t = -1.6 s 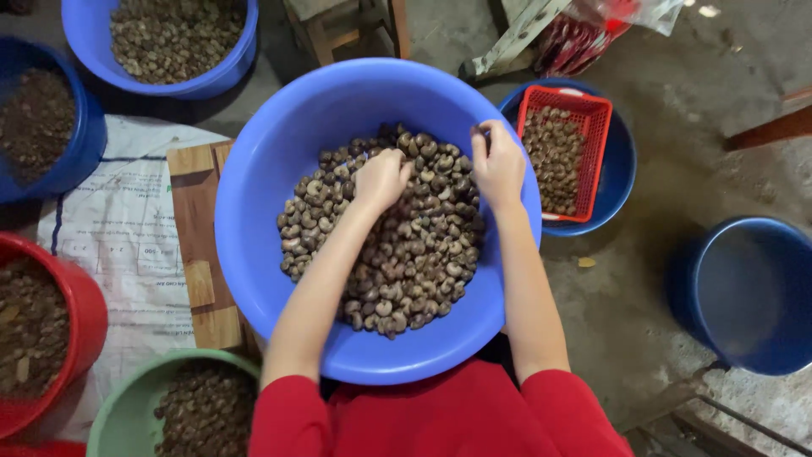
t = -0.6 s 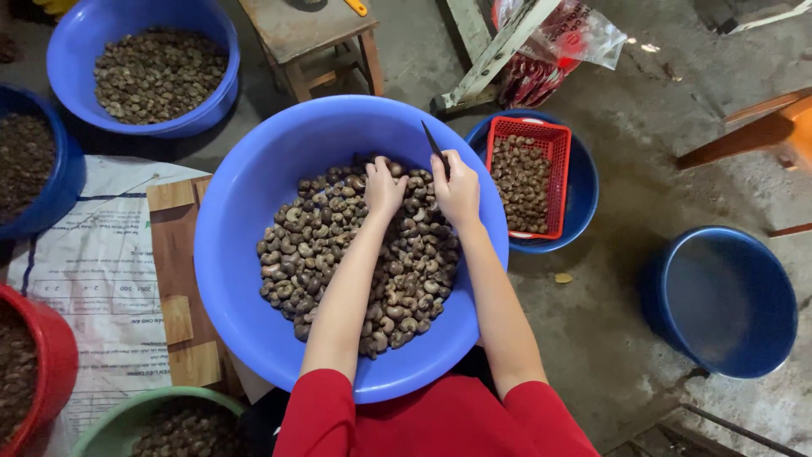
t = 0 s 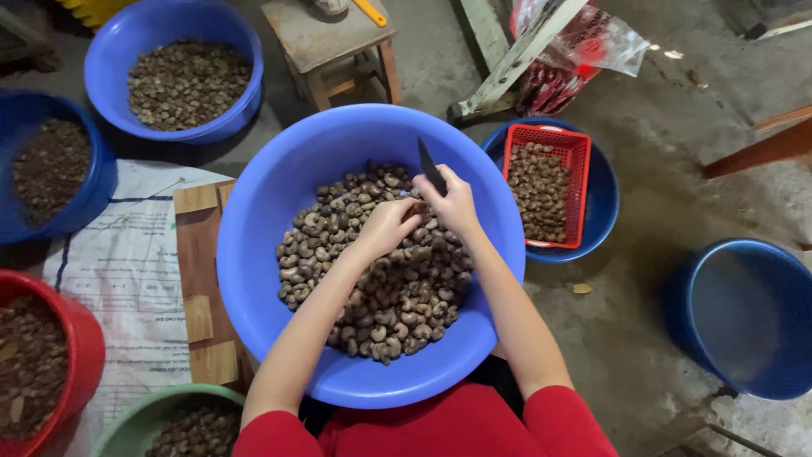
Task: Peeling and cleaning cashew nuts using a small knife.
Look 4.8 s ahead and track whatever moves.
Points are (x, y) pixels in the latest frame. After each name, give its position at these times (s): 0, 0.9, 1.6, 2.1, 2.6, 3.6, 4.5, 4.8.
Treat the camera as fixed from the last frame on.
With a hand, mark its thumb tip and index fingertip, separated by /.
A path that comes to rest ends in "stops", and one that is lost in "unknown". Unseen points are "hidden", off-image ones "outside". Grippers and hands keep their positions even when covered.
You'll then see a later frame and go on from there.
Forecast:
small dark knife: (430, 168) (400, 188) (399, 196) (409, 184) (420, 160) (388, 179) (386, 187) (388, 204)
large periwinkle basin of cashews: (370, 255) (370, 255) (370, 255) (370, 255) (352, 264) (306, 230) stops
cashew nut: (419, 207) (364, 184) (370, 193) (389, 213) (410, 187) (359, 194) (367, 209) (355, 201)
left hand: (423, 219)/(414, 220) (365, 195)/(376, 196) (374, 205)/(379, 200) (387, 223)/(377, 212) (413, 415)/(400, 376) (358, 206)/(359, 192) (366, 220)/(367, 205) (356, 215)/(363, 210)
right hand: (424, 175)/(431, 175) (404, 200)/(408, 200) (400, 207)/(407, 207) (402, 195)/(401, 197) (406, 183)/(412, 180) (397, 197)/(396, 191) (381, 213)/(381, 202) (385, 210)/(388, 205)

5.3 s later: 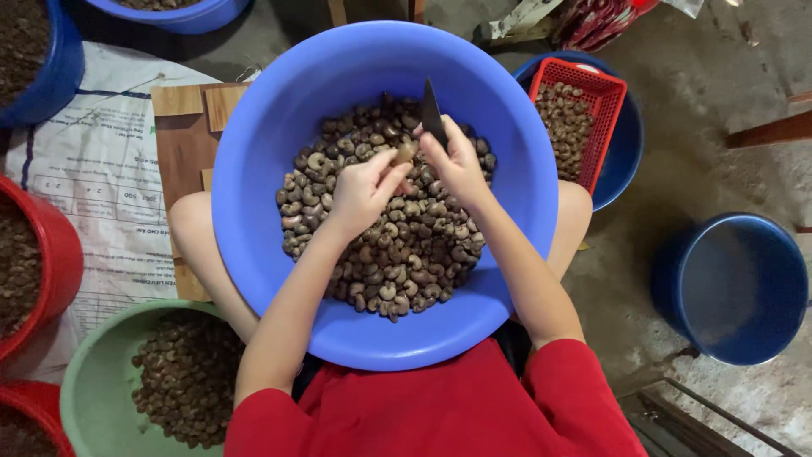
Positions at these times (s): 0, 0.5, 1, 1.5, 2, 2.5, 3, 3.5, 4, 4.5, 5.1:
small dark knife: (433, 117) (642, 91) (485, 107) (433, 122) (425, 126) (428, 140) (425, 139) (424, 132) (414, 139) (428, 140) (418, 161)
cashew nut: hidden hidden hidden (415, 155) (381, 133) (389, 136) (406, 155) (406, 156) (384, 145) (403, 169) (395, 157)
left hand: (404, 164)/(408, 155) (437, 209)/(427, 200) (445, 207)/(439, 191) (407, 158)/(415, 159) (374, 141)/(387, 149) (383, 145)/(394, 144) (397, 166)/(397, 151) (403, 167)/(400, 150) (384, 159)/(376, 139) (408, 183)/(407, 160) (391, 166)/(386, 151)
right hand: (424, 134)/(423, 136) (599, 78)/(619, 94) (466, 114)/(479, 116) (423, 150)/(422, 148) (432, 149)/(433, 142) (429, 150)/(434, 146) (427, 149)/(434, 148) (420, 152)/(419, 149) (423, 156)/(431, 159) (418, 168)/(419, 161) (427, 161)/(429, 157)

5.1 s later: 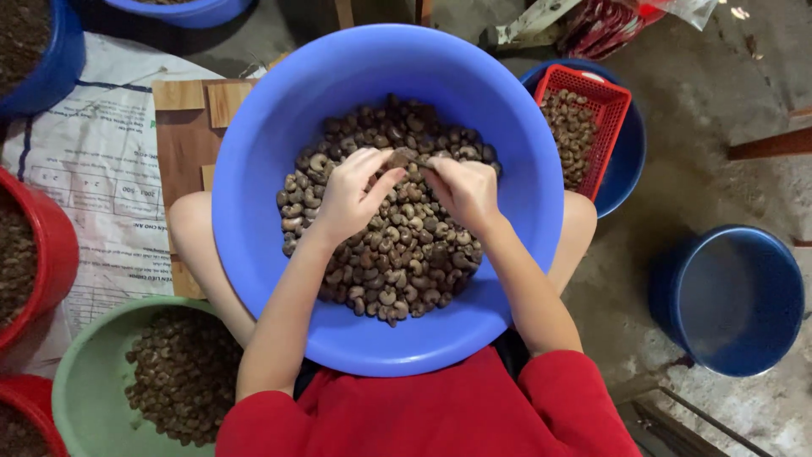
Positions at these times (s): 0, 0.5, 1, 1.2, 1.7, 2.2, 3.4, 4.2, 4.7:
small dark knife: (422, 163) (533, 117) (508, 116) (453, 129) (448, 138) (418, 144) (417, 164) (432, 145) (423, 171)
cashew nut: hidden hidden hidden (423, 166) (419, 159) (385, 142) (389, 153) (405, 180) (403, 163)
left hand: (396, 168)/(391, 152) (421, 190)/(417, 177) (418, 198)/(405, 187) (425, 181)/(423, 163) (413, 179)/(425, 176) (386, 156)/(397, 167) (389, 161)/(384, 142) (409, 191)/(404, 171) (397, 172)/(395, 160)
right hand: (432, 162)/(433, 159) (502, 117)/(511, 114) (476, 121)/(497, 113) (440, 147)/(446, 137) (426, 163)/(430, 146) (426, 160)/(432, 162) (421, 171)/(422, 163) (419, 179)/(420, 164) (427, 177)/(430, 173)

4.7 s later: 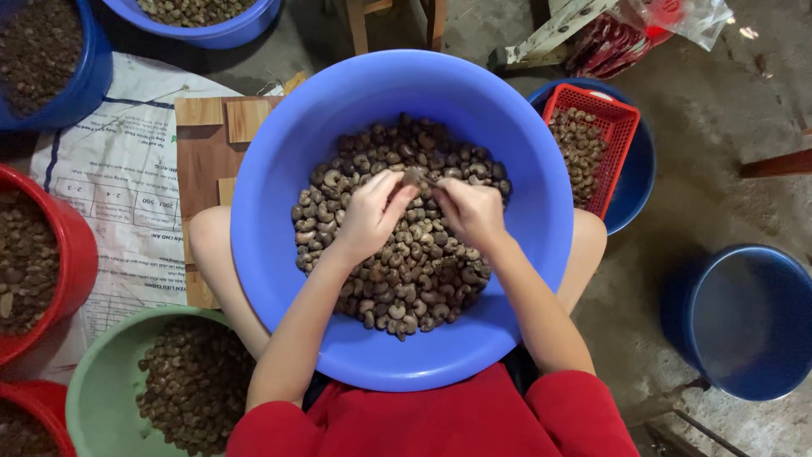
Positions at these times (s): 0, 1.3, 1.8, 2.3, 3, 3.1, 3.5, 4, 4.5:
small dark knife: (433, 185) (542, 126) (428, 179) (427, 181) (452, 161) (455, 164) (442, 175) (440, 176) (450, 172)
cashew nut: hidden hidden (404, 162) (401, 163) (433, 194) (431, 192) (410, 177) (413, 185) (430, 193)
left hand: (408, 187)/(406, 175) (433, 221)/(438, 212) (400, 174)/(401, 154) (398, 176)/(391, 158) (423, 203)/(429, 205) (418, 197)/(431, 204) (406, 188)/(417, 179) (413, 199)/(408, 178) (426, 210)/(426, 180)
right hand: (437, 192)/(439, 188) (512, 134)/(527, 139) (435, 190)/(438, 184) (430, 189)/(440, 192) (443, 188)/(442, 179) (441, 188)/(442, 179) (448, 181)/(449, 176) (447, 183)/(448, 178) (439, 197)/(440, 183)

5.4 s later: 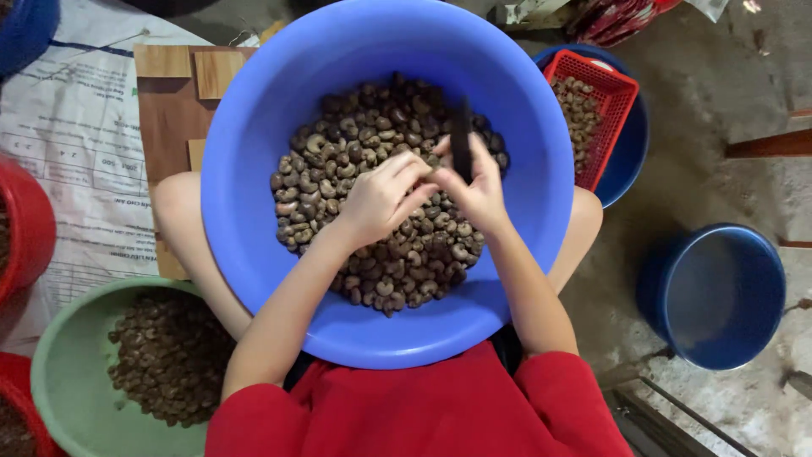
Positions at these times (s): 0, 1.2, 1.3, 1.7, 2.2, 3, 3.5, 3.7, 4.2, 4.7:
small dark knife: (461, 142) (624, 101) (620, 99) (596, 95) (496, 119) (463, 147) (442, 145) (448, 158) (454, 154) (460, 152)
cashew nut: hidden hidden hidden hidden (461, 166) (428, 160) (412, 147) (416, 151) (414, 149) (438, 174)
left hand: (433, 191)/(427, 177) (398, 173)/(377, 160) (400, 189)/(378, 178) (464, 213)/(457, 196) (456, 184)/(462, 161) (415, 166)/(432, 166) (409, 162)/(418, 159) (414, 167)/(416, 154) (410, 167)/(416, 169) (437, 190)/(436, 166)
right hand: (436, 172)/(441, 152) (619, 107)/(615, 109) (614, 106)/(611, 108) (590, 98)/(590, 106) (495, 130)/(501, 130) (435, 173)/(443, 151) (449, 164)/(455, 161) (448, 166)/(458, 170) (453, 164)/(462, 167) (448, 167)/(449, 166)

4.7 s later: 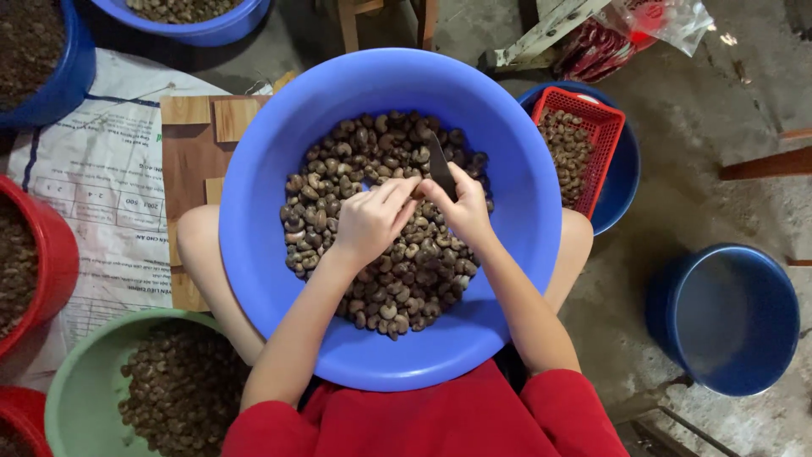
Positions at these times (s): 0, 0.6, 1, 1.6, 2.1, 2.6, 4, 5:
small dark knife: (439, 166) (416, 162) (439, 155) (431, 174) (500, 142) (539, 128) (414, 179) (440, 159)
cashew nut: (417, 185) (375, 162) (401, 183) (393, 166) hidden hidden hidden hidden
cashew nut: hidden hidden hidden hidden hidden hidden (393, 169) (420, 181)
left hand: (415, 200)/(413, 177) (384, 173)/(377, 153) (401, 194)/(396, 174) (398, 186)/(393, 176) (403, 193)/(394, 177) (373, 206)/(363, 191) (390, 176)/(391, 186) (418, 198)/(416, 177)
right hand: (428, 180)/(429, 180) (424, 182)/(433, 185) (423, 181)/(426, 176) (428, 180)/(433, 179) (470, 148)/(477, 155) (510, 137)/(524, 136) (427, 184)/(430, 183) (428, 184)/(426, 173)

